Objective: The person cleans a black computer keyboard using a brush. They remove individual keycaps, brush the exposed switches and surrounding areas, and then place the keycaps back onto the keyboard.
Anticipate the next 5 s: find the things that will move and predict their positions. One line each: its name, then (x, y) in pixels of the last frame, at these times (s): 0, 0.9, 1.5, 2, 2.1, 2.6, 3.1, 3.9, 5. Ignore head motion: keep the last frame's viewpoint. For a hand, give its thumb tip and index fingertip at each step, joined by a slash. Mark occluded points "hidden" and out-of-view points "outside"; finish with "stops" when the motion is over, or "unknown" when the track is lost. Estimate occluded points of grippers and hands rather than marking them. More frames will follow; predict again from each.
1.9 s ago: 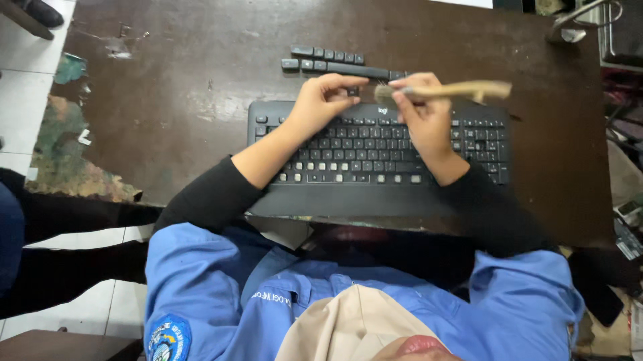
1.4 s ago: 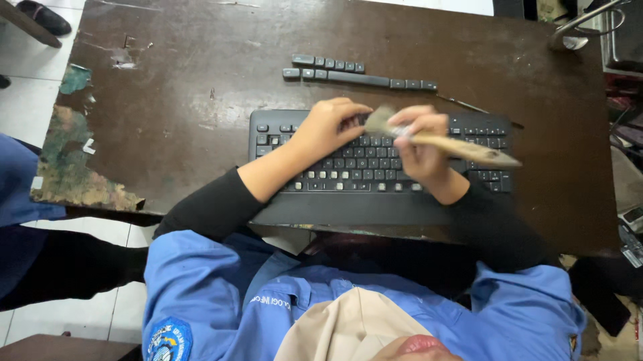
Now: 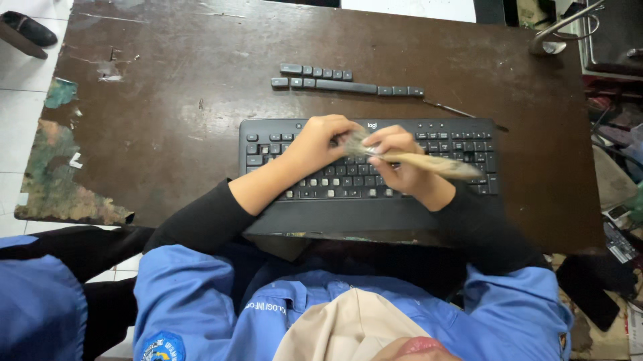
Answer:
wooden-handled paintbrush: (410, 158) (417, 146) (406, 146) (421, 126) (421, 138) (429, 133) (424, 141) (410, 133) (405, 140)
small black keycap: (342, 140) (343, 133) (343, 135) (354, 129) (348, 130) (351, 128) (349, 129) stops
left hand: (358, 148)/(361, 132) (351, 141)/(355, 126) (350, 144)/(360, 125) (351, 138)/(357, 121) stops
right hand: (367, 158)/(380, 152) (373, 144)/(386, 142) (364, 146)/(375, 140) (384, 123)/(395, 122) (379, 136)/(391, 131) (385, 134)/(396, 130) (384, 141)/(394, 134) (370, 138)/(381, 136) (367, 139)/(376, 136)

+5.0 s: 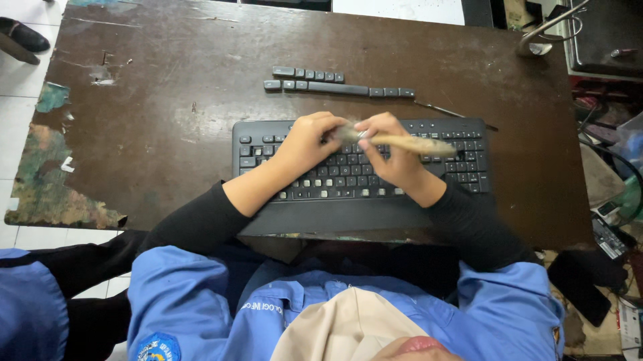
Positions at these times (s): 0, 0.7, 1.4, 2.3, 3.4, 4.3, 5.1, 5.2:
wooden-handled paintbrush: (396, 140) (404, 129) (393, 164) (402, 124) (406, 124) (403, 125) (396, 153) (391, 146)
right hand: (358, 140)/(367, 137) (371, 126)/(381, 126) (357, 158)/(367, 155) (369, 124)/(379, 123) (372, 125)/(382, 124) (369, 127)/(380, 127) (355, 152)/(366, 147) (355, 146)/(366, 142)

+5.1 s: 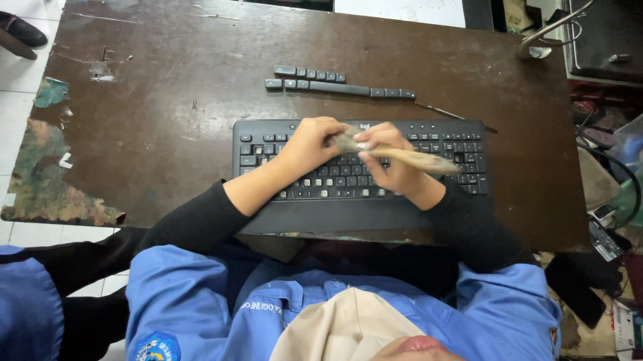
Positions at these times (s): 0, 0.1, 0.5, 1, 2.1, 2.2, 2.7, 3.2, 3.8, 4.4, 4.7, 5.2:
wooden-handled paintbrush: (398, 154) (393, 147) (394, 155) (403, 155) (392, 154) (399, 142) (397, 143) (393, 152) (411, 139) (410, 162) (403, 136) (399, 163)
small black keycap: (335, 140) (336, 139) (335, 141) (337, 137) (334, 141) (340, 136) (339, 136) (339, 136) (349, 134) (348, 129) stops
right hand: (357, 152)/(368, 148) (357, 146)/(368, 143) (355, 154)/(365, 149) (361, 153)/(372, 149) (355, 153)/(365, 149) (364, 139)/(373, 136) (361, 142)/(371, 139) (356, 151)/(365, 147) (377, 130)/(388, 131) (369, 152)/(382, 152) (369, 134)/(379, 132) (363, 151)/(374, 151)

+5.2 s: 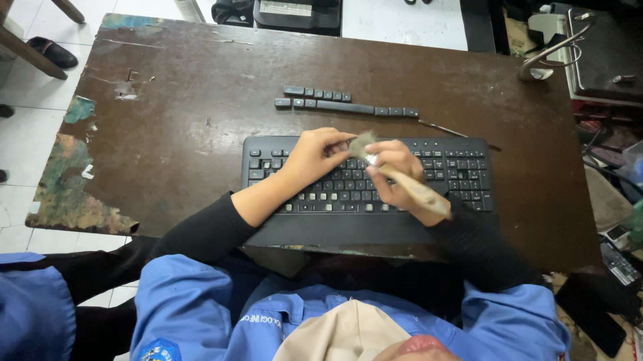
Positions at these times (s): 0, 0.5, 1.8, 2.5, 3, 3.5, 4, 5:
wooden-handled paintbrush: (400, 178) (394, 153) (388, 168) (402, 170) (402, 173) (401, 170) (402, 174) (393, 178)
right hand: (366, 166)/(375, 166) (369, 148)/(378, 148) (364, 153)/(367, 147) (387, 139)/(384, 137) (362, 165)/(369, 161) (358, 162)/(364, 160) (359, 168)/(364, 163) (355, 170)/(360, 167)

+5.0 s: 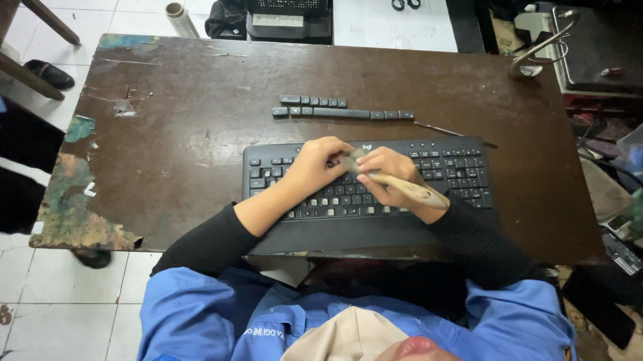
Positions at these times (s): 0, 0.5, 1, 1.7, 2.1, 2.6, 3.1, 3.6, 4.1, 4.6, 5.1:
wooden-handled paintbrush: (394, 182) (395, 165) (395, 160) (395, 171) (415, 190) (409, 168) (407, 169) (403, 170) (398, 183) (443, 125) (421, 166)
small black keycap: (343, 158) (344, 153) (343, 142) (342, 143) (347, 147) (345, 145) (345, 148) (342, 138) (350, 145) (359, 155) (358, 149)
left hand: (346, 167)/(352, 153) (345, 159)/(350, 148) (345, 151)/(348, 139) (346, 156)/(348, 142) (352, 159)/(352, 144) (349, 156)/(349, 142) (349, 158)/(348, 144) (344, 144)/(344, 130) (348, 152)/(351, 143) (354, 162)/(359, 153) (349, 159)/(355, 154)
right hand: (356, 176)/(361, 172) (363, 161)/(369, 158) (362, 160)/(367, 153) (364, 161)/(372, 158) (373, 179)/(375, 172) (369, 157)/(367, 158) (366, 159)/(364, 154) (369, 151)/(368, 142) (377, 163)/(371, 163) (423, 120)/(426, 106) (402, 159)/(410, 139)

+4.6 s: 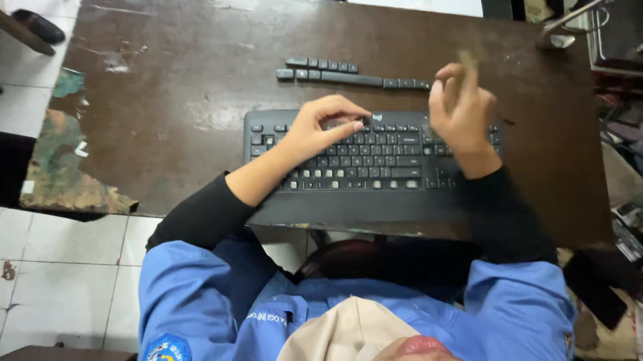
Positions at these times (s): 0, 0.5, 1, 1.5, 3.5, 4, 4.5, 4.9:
wooden-handled paintbrush: (462, 88) (434, 134) (429, 142) (429, 142) (434, 137) (426, 137) (434, 114) (416, 126)
small black keycap: (366, 120) (363, 114) (363, 123) (346, 163) (344, 172) stops
small black keycap: (353, 68) (353, 68) hidden hidden hidden hidden hidden (339, 97)
left hand: (362, 126)/(368, 116) (356, 123)/(363, 117) (350, 132)/(361, 109) (326, 164)/(322, 160) unknown
right hand: (440, 82)/(445, 65) (413, 126)/(424, 103) (361, 130)/(368, 104) (340, 169)/(332, 155) (427, 131)/(440, 126) (418, 131)/(431, 126) (435, 111)/(440, 92) (399, 128)/(405, 123)

